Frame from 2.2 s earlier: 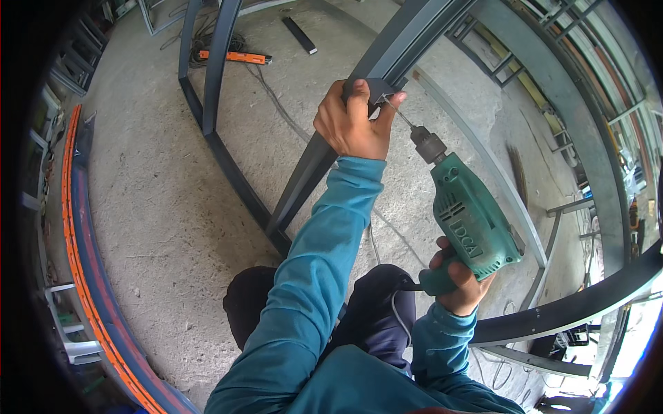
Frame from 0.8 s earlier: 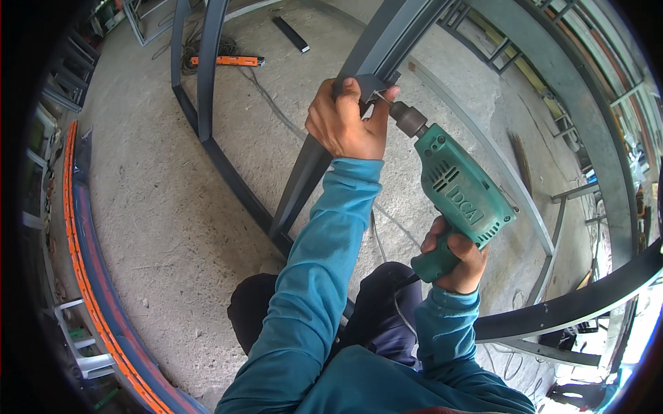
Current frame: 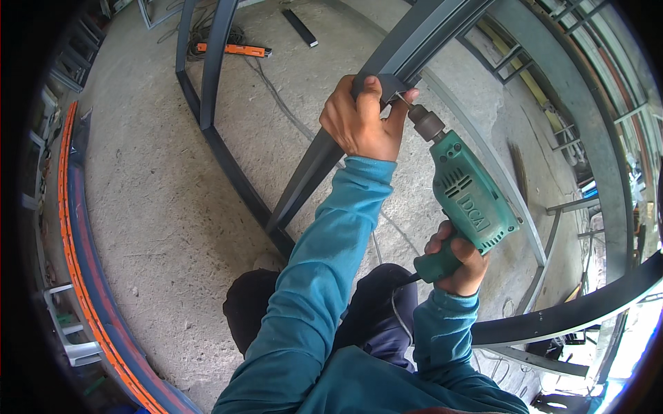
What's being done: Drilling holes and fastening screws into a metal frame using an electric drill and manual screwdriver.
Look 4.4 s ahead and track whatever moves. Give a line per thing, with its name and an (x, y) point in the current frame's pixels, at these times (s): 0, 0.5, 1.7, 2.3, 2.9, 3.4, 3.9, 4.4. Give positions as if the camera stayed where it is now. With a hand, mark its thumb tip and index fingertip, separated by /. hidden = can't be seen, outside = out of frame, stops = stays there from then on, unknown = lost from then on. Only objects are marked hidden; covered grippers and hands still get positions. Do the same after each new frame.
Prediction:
green DCA electric drill: (468, 195) (469, 196) (479, 221) (473, 205) (475, 202) (479, 210) stops
short gray aluminum profile piece: (390, 87) (389, 87) (381, 74) (385, 79) (391, 79) stops
left hand: (418, 95)/(375, 79) (416, 96)/(375, 81) (410, 80)/(362, 71) (415, 87)/(370, 74) (402, 85)/(376, 75) (405, 86)/(373, 75) (403, 86)/(373, 76) (405, 91)/(380, 79)
right hand: (457, 242)/(457, 210) (461, 246)/(460, 208) (468, 266)/(473, 230) (456, 253)/(472, 216) (456, 251)/(473, 212) (465, 259)/(474, 222) stops

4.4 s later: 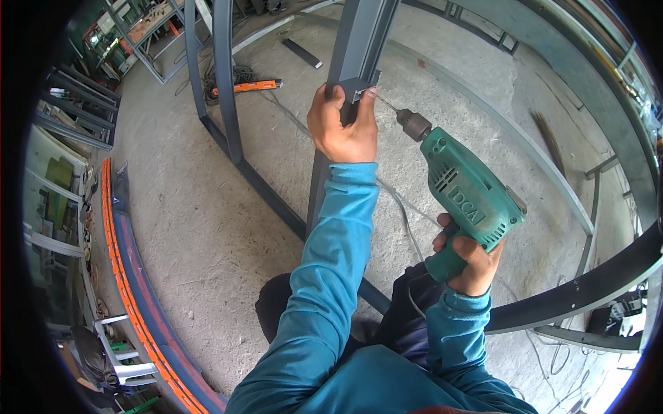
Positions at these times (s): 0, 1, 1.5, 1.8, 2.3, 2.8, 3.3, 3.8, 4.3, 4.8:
green DCA electric drill: (468, 188) (457, 192) (464, 187) (463, 192) (455, 191) (449, 182) (455, 172) (454, 170) stops
left hand: (373, 96)/(344, 92) (359, 94)/(326, 92) (359, 96)/(326, 97) (356, 95)/(324, 95) (356, 94)/(324, 94) (360, 96)/(328, 97) (368, 99)/(339, 100) (372, 99)/(343, 99) stops
right hand: (459, 242)/(466, 202) (449, 239)/(459, 198) (464, 232)/(454, 202) (460, 240)/(460, 205) (451, 238)/(458, 195) (445, 229)/(449, 196) (452, 221)/(447, 193) (454, 224)/(450, 196) (453, 220)/(450, 191) (456, 220)/(453, 190)

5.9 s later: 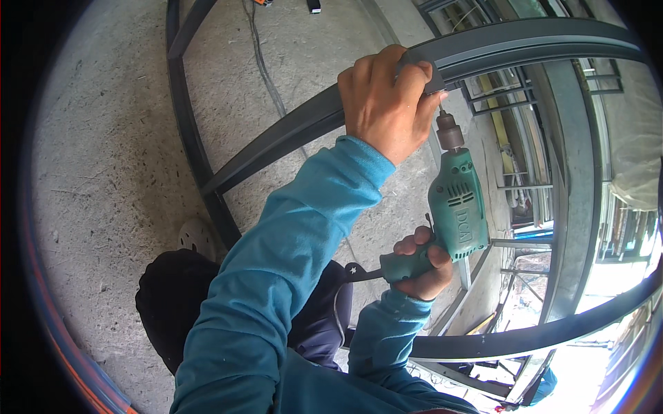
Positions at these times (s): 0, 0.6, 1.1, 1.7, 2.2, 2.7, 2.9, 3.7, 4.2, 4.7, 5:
green DCA electric drill: (457, 205) (453, 209) (451, 240) (418, 201) (384, 186) (379, 185) (385, 183) (402, 187) (392, 179) stops
short gray aluminum profile piece: (434, 79) (430, 78) (562, 83) (539, 0) outside outside outside hidden hidden hidden hidden
left hand: (439, 97)/(421, 76) (432, 95)/(419, 72) (537, 92)/(543, 59) outside outside outside outside outside outside outside outside
right hand: (434, 251)/(435, 221) (433, 255)/(435, 221) (434, 279)/(437, 243) (401, 244)/(413, 218) (377, 225)/(395, 192) (371, 226)/(390, 191) (377, 223)/(400, 188) (390, 210)/(429, 185) (380, 215)/(419, 182) (384, 211)/(419, 174) (384, 210)/(423, 178)

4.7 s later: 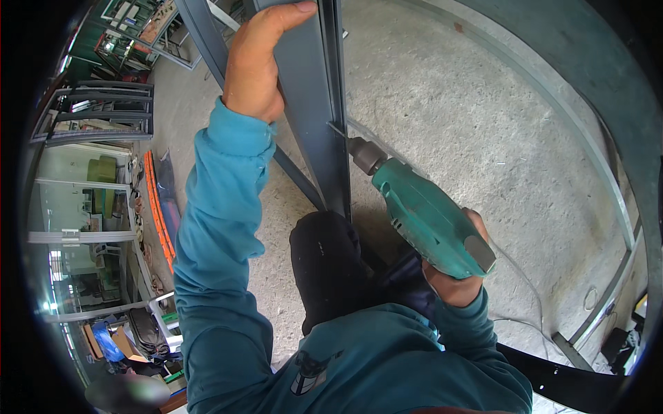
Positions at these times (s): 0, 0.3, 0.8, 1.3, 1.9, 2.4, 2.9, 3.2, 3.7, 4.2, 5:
green DCA electric drill: (433, 219) (429, 222) (419, 216) (445, 245) (424, 239) (413, 256) (399, 251) (407, 243) (382, 221) (403, 234) (429, 225)
left hand: (277, 14)/(293, 10) (276, 16)/(298, 9) (276, 18)/(290, 11) (279, 10)/(293, 5) (272, 14)/(294, 4) (277, 12)/(298, 4) (276, 15)/(291, 9) (292, 11)/(310, 12) (274, 18)/(291, 12) (277, 19)/(293, 15) (332, 4)/outside
right hand: (427, 260)/(457, 207) (427, 258)/(459, 212) (414, 256)/(446, 209) (427, 278)/(462, 239) (417, 259)/(450, 233) (415, 290)/(442, 251) (399, 290)/(432, 242) (408, 278)/(439, 231) (397, 263)/(415, 216) (407, 267)/(430, 224) (412, 277)/(438, 223)

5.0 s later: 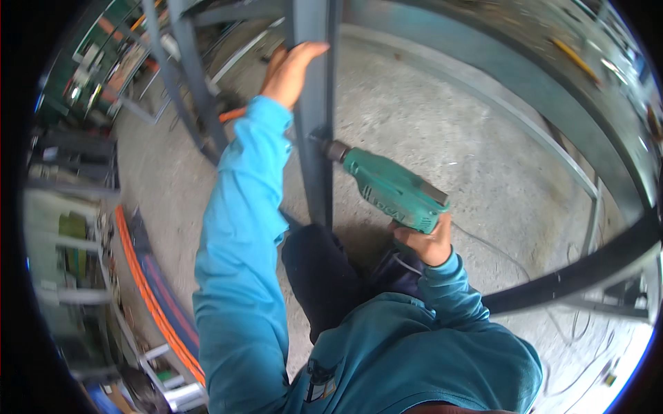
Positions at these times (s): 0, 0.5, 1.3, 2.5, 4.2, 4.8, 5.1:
green DCA electric drill: (398, 190) (579, 375) hidden hidden hidden hidden hidden
green drill with handwritten marking: hidden hidden hidden hidden (561, 383) (405, 327) (400, 284)
left hand: (312, 46)/(319, 42) (288, 55)/(290, 54) (288, 40)/(288, 40) (288, 39)/(291, 42) (462, 307)/(474, 231) (396, 343)/(410, 299) (391, 319)/(421, 257)
right hand: (398, 236)/(405, 189) (549, 400)/(573, 371) unknown

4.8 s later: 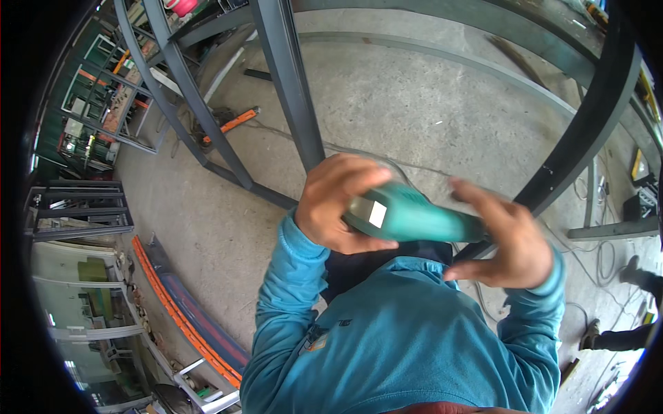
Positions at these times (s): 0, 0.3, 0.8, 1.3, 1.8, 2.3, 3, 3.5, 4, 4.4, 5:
green drill with handwritten marking: (399, 212) (393, 189) (374, 145) (372, 148) (373, 138) (358, 143) (372, 137) (369, 136) (353, 128) (358, 127) (361, 139)
left hand: (399, 241)/(391, 171) (391, 223)/(403, 153) (283, 29)/(273, 36) (261, 8)/(277, 20) (266, 5)/(271, 7) (270, 3)/(270, 6) (267, 3)/(267, 5) (271, 2)/(271, 1) (270, 2)/outside (276, 4)/outside outside
right hand: (450, 276)/(457, 178) (385, 231)/(385, 168) (388, 187)/(378, 152) (387, 186)/(380, 143) (399, 173)/(385, 120) (384, 174)/(371, 123) (395, 171)/(381, 120) (388, 160)/(381, 116) (377, 156)/(364, 105) (383, 154)/(370, 103) (384, 172)/(370, 123)

